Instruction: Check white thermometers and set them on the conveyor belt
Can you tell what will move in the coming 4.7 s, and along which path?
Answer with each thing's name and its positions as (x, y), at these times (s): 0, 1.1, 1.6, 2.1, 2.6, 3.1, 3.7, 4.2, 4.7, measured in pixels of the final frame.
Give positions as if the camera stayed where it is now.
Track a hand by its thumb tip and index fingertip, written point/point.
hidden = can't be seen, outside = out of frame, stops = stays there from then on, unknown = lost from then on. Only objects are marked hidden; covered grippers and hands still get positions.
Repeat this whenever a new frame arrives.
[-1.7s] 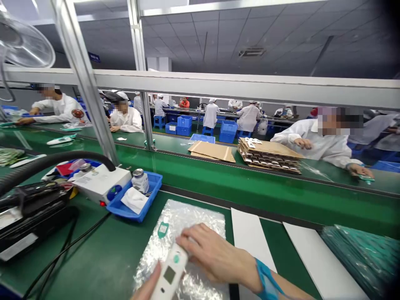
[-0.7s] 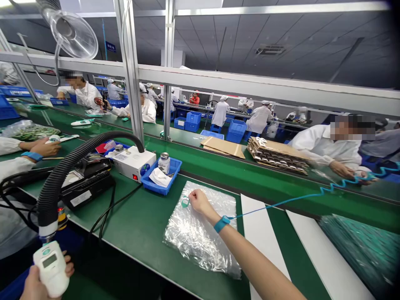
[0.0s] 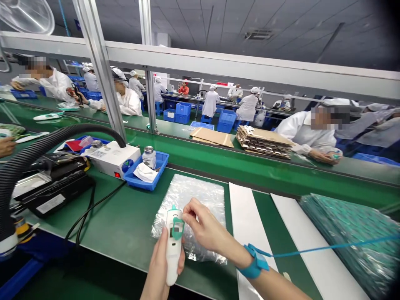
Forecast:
white thermometer: (174, 244) (208, 257) (245, 259) (246, 263) (248, 266) (248, 267) (248, 265) (248, 267) (244, 262)
green display faceplate: (177, 228) (211, 261) (250, 252) (253, 257) (255, 260) (256, 261) (255, 259) (254, 260) (249, 254)
right hand: (185, 214)/(186, 220) (212, 253)/(209, 234) (294, 260)/(289, 260) outside outside outside outside outside (254, 250)/(256, 257)

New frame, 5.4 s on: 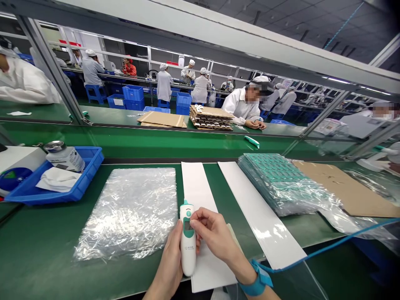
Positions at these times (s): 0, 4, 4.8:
white thermometer: (188, 238) (84, 125) (84, 125)
left hand: (182, 219)/(196, 230) (117, 240)/(114, 235) (114, 233)/(108, 235)
right hand: (189, 220)/(192, 225) (123, 160)/(123, 160) (140, 166)/(139, 167)

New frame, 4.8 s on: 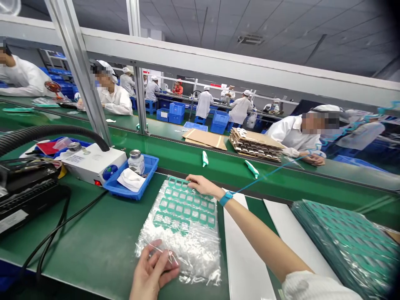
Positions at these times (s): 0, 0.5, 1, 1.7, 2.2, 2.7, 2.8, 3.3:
right hand: (189, 183)/(187, 184) (186, 187)/(185, 186) (185, 230)/(187, 234) (189, 250)/(189, 243) (225, 243)/(214, 236) (225, 233)/(220, 235) (228, 241)/(221, 239) (202, 272)/(201, 254)

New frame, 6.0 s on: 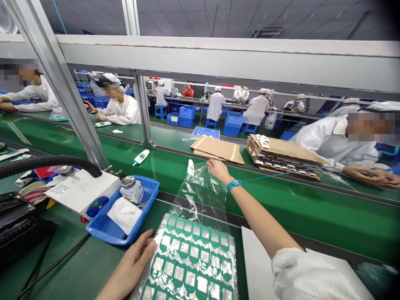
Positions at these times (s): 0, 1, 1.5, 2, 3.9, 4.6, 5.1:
white thermometer: (191, 168) (191, 168) (191, 168) (177, 160) hidden hidden hidden
left hand: (153, 242)/(155, 232) (167, 225)/(168, 225) (176, 186)/(175, 182) (172, 164)/(168, 162) outside outside outside
right hand: (208, 163)/(207, 165) outside (252, 293)/outside (251, 258)/(251, 267) outside outside outside

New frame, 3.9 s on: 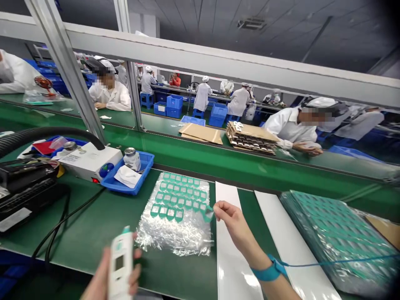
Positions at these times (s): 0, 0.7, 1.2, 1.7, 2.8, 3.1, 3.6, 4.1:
white thermometer: (121, 267) (240, 277) outside outside (271, 287) (265, 284) (260, 280) (250, 277)
green display faceplate: (208, 213) (212, 257) (210, 283) (222, 287) (226, 266) (225, 269) (222, 266) (220, 264)
left hand: (115, 245)/(130, 237) (204, 240)/(213, 251) (210, 271)/(202, 261) (223, 266)/(229, 274) (230, 255)/(221, 246) (227, 256)/(218, 247) (219, 251)/(224, 255) (217, 251)/(218, 247)
right hand: (214, 207)/(216, 214) (218, 243)/(217, 250) (217, 272)/(223, 265) (258, 283)/(251, 271) (252, 288)/(253, 298) (249, 291)/(241, 293) (232, 262)/(234, 272) (228, 254)/(228, 264)

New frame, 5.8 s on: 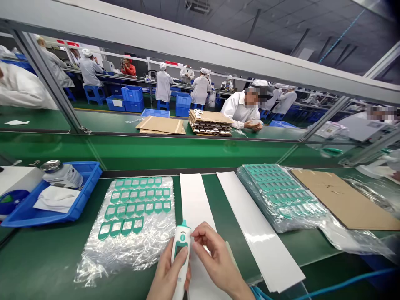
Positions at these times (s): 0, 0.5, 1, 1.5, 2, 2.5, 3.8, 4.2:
white thermometer: (181, 258) (176, 202) (192, 149) (176, 147) stops
green display faceplate: (181, 253) (184, 207) hidden hidden hidden hidden hidden hidden
left hand: (187, 242)/(187, 236) (159, 216)/(161, 203) (190, 230)/(198, 222) (191, 236)/(197, 225) (183, 229)/(189, 220) (109, 195)/(109, 197) (114, 191)/(113, 195) (115, 190)/(112, 196)
right hand: (196, 240)/(191, 237) (194, 208)/(184, 199) (193, 156)/(196, 154) (182, 183)/(175, 179) (172, 187)/(161, 186) (150, 250)/(140, 246) (145, 203)/(144, 207) (140, 181)/(140, 182)

